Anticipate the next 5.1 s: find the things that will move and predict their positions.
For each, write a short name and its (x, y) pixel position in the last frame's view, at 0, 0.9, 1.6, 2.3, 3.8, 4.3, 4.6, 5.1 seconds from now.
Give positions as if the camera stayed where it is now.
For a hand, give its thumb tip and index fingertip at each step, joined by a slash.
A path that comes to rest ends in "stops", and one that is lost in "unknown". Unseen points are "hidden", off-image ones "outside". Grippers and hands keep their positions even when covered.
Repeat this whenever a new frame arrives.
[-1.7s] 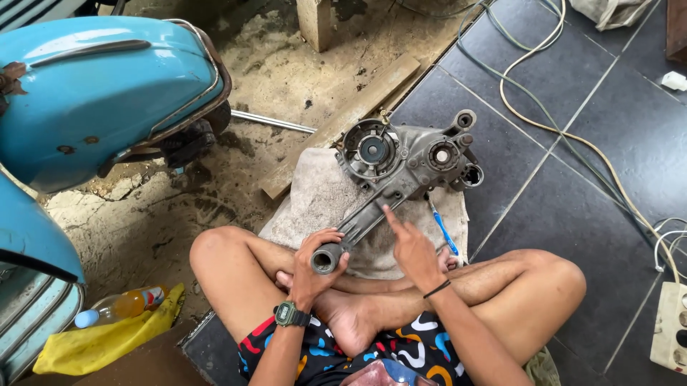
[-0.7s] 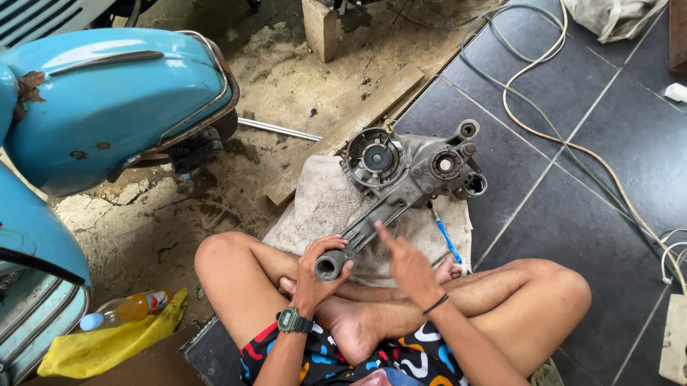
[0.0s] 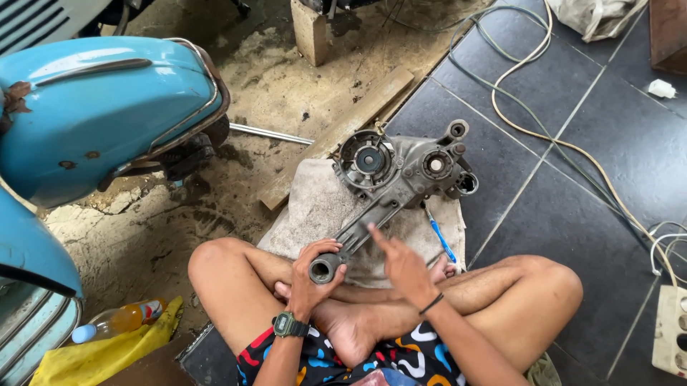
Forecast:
right hand: (389, 248)/(371, 225) (384, 259)/(363, 230) (383, 265)/(364, 232) (383, 262)/(363, 230) (402, 241)/(383, 213) (394, 246)/(375, 216) (408, 233)/(391, 206) (386, 260)/(370, 230)

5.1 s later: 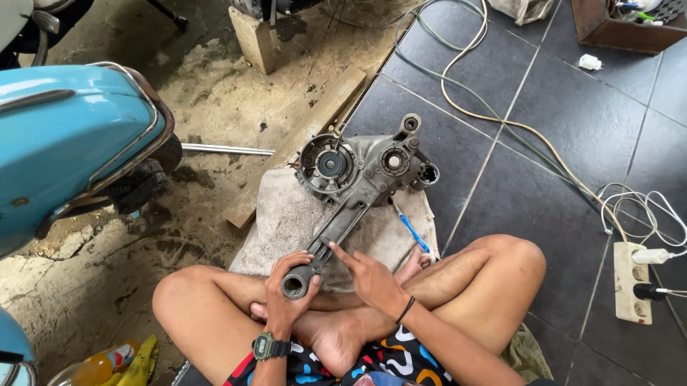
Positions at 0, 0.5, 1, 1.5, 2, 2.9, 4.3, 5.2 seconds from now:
right hand: (354, 269)/(334, 241) (379, 240)/(354, 213) (372, 247)/(347, 220) (357, 270)/(332, 241) (374, 245)/(351, 216) (354, 277)/(329, 244) (354, 273)/(331, 242) (373, 240)/(356, 215)

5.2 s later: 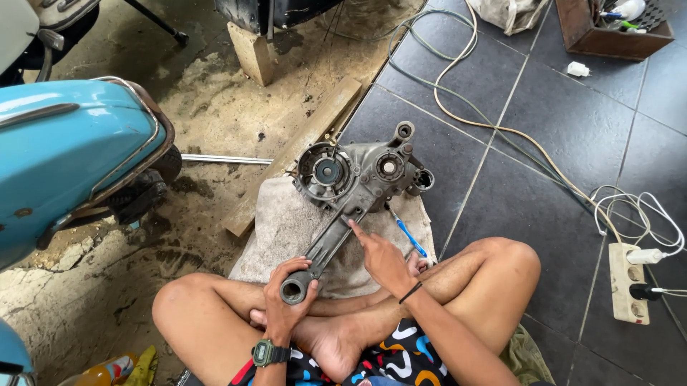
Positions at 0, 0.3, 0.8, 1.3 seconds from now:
right hand: (368, 245)/(351, 221) (364, 258)/(337, 231) (366, 250)/(341, 224) (350, 275)/(328, 248)

